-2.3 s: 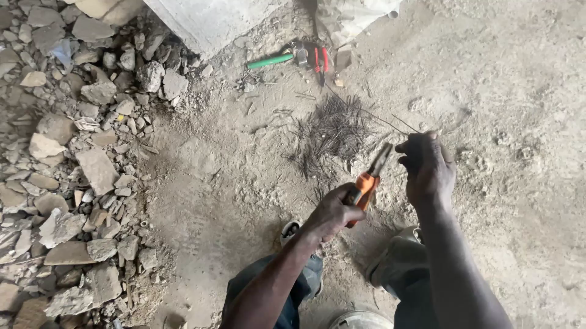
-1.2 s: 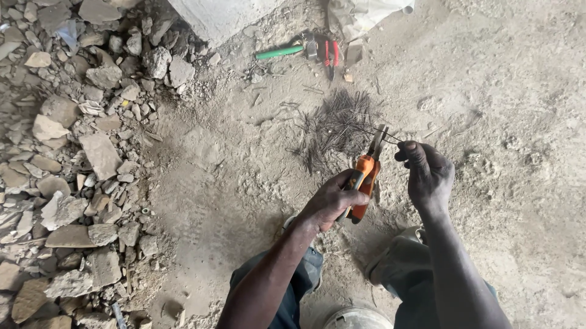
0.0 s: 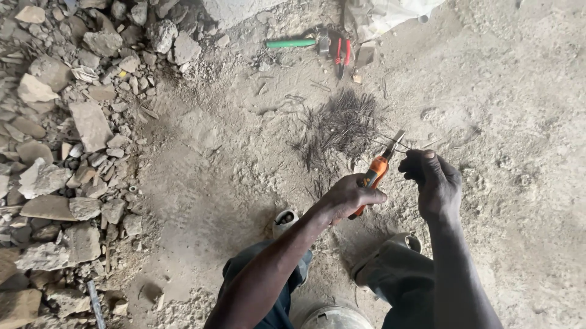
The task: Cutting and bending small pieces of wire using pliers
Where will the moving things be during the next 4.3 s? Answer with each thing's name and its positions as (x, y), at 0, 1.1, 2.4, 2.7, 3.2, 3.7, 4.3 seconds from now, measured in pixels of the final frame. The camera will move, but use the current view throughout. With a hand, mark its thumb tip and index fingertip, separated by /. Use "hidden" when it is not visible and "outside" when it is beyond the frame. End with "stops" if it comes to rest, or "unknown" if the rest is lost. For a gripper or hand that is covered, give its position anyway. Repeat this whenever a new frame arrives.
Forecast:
orange-handled pliers: (378, 168) (376, 172) (384, 177) (385, 175) (373, 167) (330, 140) (317, 143)
folded thin wire piece: (395, 144) (385, 147) (388, 148) (392, 148) (428, 141) hidden hidden
left hand: (380, 199)/(376, 189) (371, 203)/(375, 196) (388, 205)/(382, 201) (387, 204)/(382, 201) (376, 198)/(372, 193) (340, 171)/(333, 172) (322, 171)/(310, 168)
right hand: (427, 147)/(410, 150) (409, 159)/(404, 158) (417, 157)/(409, 159) (415, 158)/(409, 159) (452, 152)/(435, 150) (375, 135)/(370, 138) (339, 220)/(343, 220)

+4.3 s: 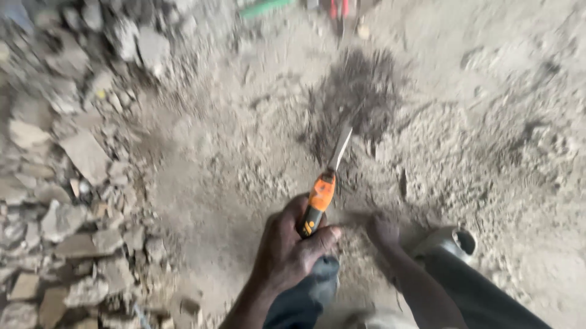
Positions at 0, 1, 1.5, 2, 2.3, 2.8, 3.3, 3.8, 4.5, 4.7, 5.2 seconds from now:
orange-handled pliers: (322, 192) (367, 201) (432, 256) (434, 289) (465, 266) (459, 284) (440, 259) (388, 269) (381, 278) (403, 286) (403, 264)
short thin wire piece: hidden hidden (415, 179) (381, 216) (398, 192) (378, 208) (368, 208) (344, 214) (343, 235) (363, 242) (390, 220)
left hand: (333, 235)/(315, 234) (366, 240)/(347, 214) (428, 304)/(403, 261) (348, 210)/(355, 199) (331, 200)/(333, 204) (341, 207)/(342, 203) (336, 202)/(332, 206) (320, 191)/(326, 194) (328, 190)/(339, 198) (358, 208)/(364, 210) (374, 231)/(384, 222)
right hand: (371, 219)/(376, 217) (386, 175)/(393, 153) (449, 209)/(440, 195) (435, 241)/(407, 218) (475, 212)/(470, 195) (422, 223)/(419, 217) (405, 234)/(401, 232) (356, 252)/(355, 243) (348, 263)/(347, 250) (380, 235)/(378, 229) (406, 214)/(401, 213)

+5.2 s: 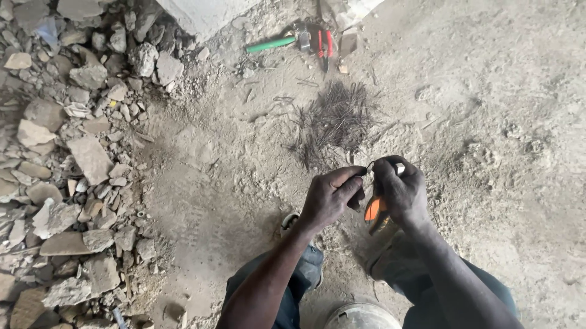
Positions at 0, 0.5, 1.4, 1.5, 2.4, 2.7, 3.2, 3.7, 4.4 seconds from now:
orange-handled pliers: (379, 203) (377, 199) (389, 189) (388, 190) (391, 190) (388, 187) (394, 197) (396, 195) (387, 202)
short thin wire piece: (368, 171) hidden hidden hidden hidden hidden (372, 186) (377, 184) (365, 181)
left hand: (358, 179)/(364, 174) (364, 186)/(370, 183) (383, 204)/(388, 201) (379, 202)/(381, 200) (382, 209)/(387, 218) (382, 207)/(385, 209) (362, 197)/(368, 198) (364, 195)/(370, 199) (360, 177)/(360, 189)
right hand: (379, 163)/(376, 168) (378, 160)/(374, 173) (399, 144)/(390, 166) (401, 145)/(391, 166) (405, 149)/(396, 144) (411, 148)/(401, 145) (402, 151)/(386, 159) (395, 154)/(393, 164) (369, 168)/(369, 176)

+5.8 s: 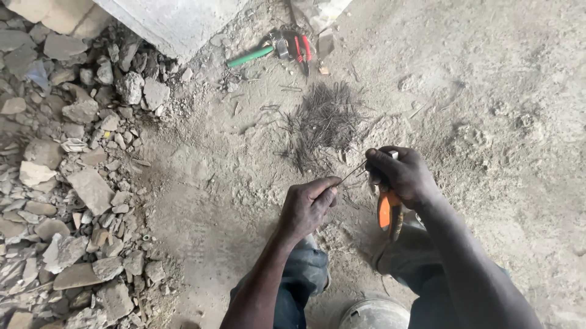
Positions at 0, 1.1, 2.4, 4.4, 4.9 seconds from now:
tangled bundle of wire: hidden hidden hidden outside (583, 302)
left hand: (332, 190)/(341, 181) (324, 186)/(329, 185) (325, 189)/(331, 188) unknown
right hand: (371, 153)/(372, 166) (364, 156)/(363, 163) (364, 151)/(360, 159) outside outside

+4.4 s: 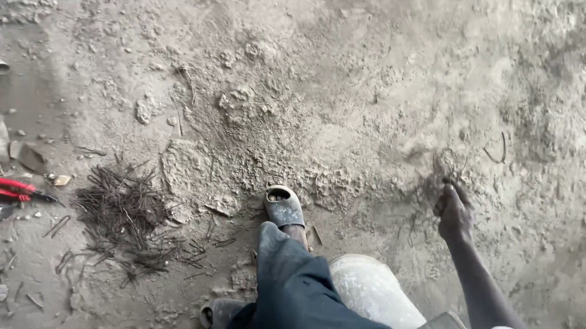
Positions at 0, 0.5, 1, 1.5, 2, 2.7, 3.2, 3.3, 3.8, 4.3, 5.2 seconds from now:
tangled bundle of wire: (440, 181) (410, 139) (401, 148) (394, 151) (404, 172) (412, 189) (416, 193) (415, 193) (425, 193) (420, 203) (406, 205)
right hand: (447, 185)/(445, 179) (457, 158)/(452, 146) (469, 190)/(473, 189) (463, 183)/(457, 173) (467, 187)/(468, 178) (503, 200)/(498, 191) (536, 207)/(539, 201) (538, 208)/(541, 203) (557, 207)/(563, 204) (489, 213)/(496, 196) (421, 231)/(451, 206)

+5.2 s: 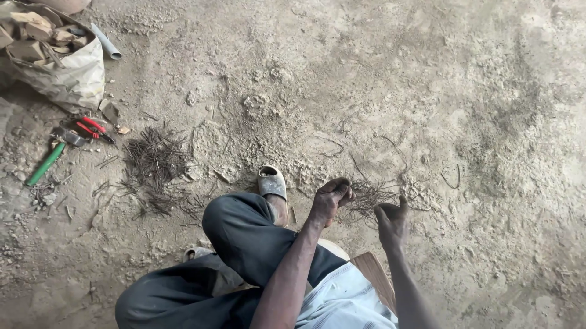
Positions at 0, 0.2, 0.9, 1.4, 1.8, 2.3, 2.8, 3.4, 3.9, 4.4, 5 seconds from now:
left hand: (346, 183)/(348, 181) (349, 187)/(352, 185) (351, 193)/(353, 182) (349, 208)/(355, 205) (348, 205)/(354, 204) (355, 203)/(358, 202) (352, 201)/(354, 200) (360, 205)/(362, 205) (345, 204)/(354, 200) (342, 207)/(355, 207) (344, 201)/(353, 196)
right hand: (371, 206)/(398, 194) (380, 204)/(408, 195) (372, 203)/(369, 198) (420, 193)/(420, 192) (429, 198)/(430, 197) (418, 198)/(417, 198) (443, 215)/(436, 213) (383, 207)/(394, 209) (388, 208)/(390, 204) (399, 207)/(402, 204) (398, 208)/(407, 204)

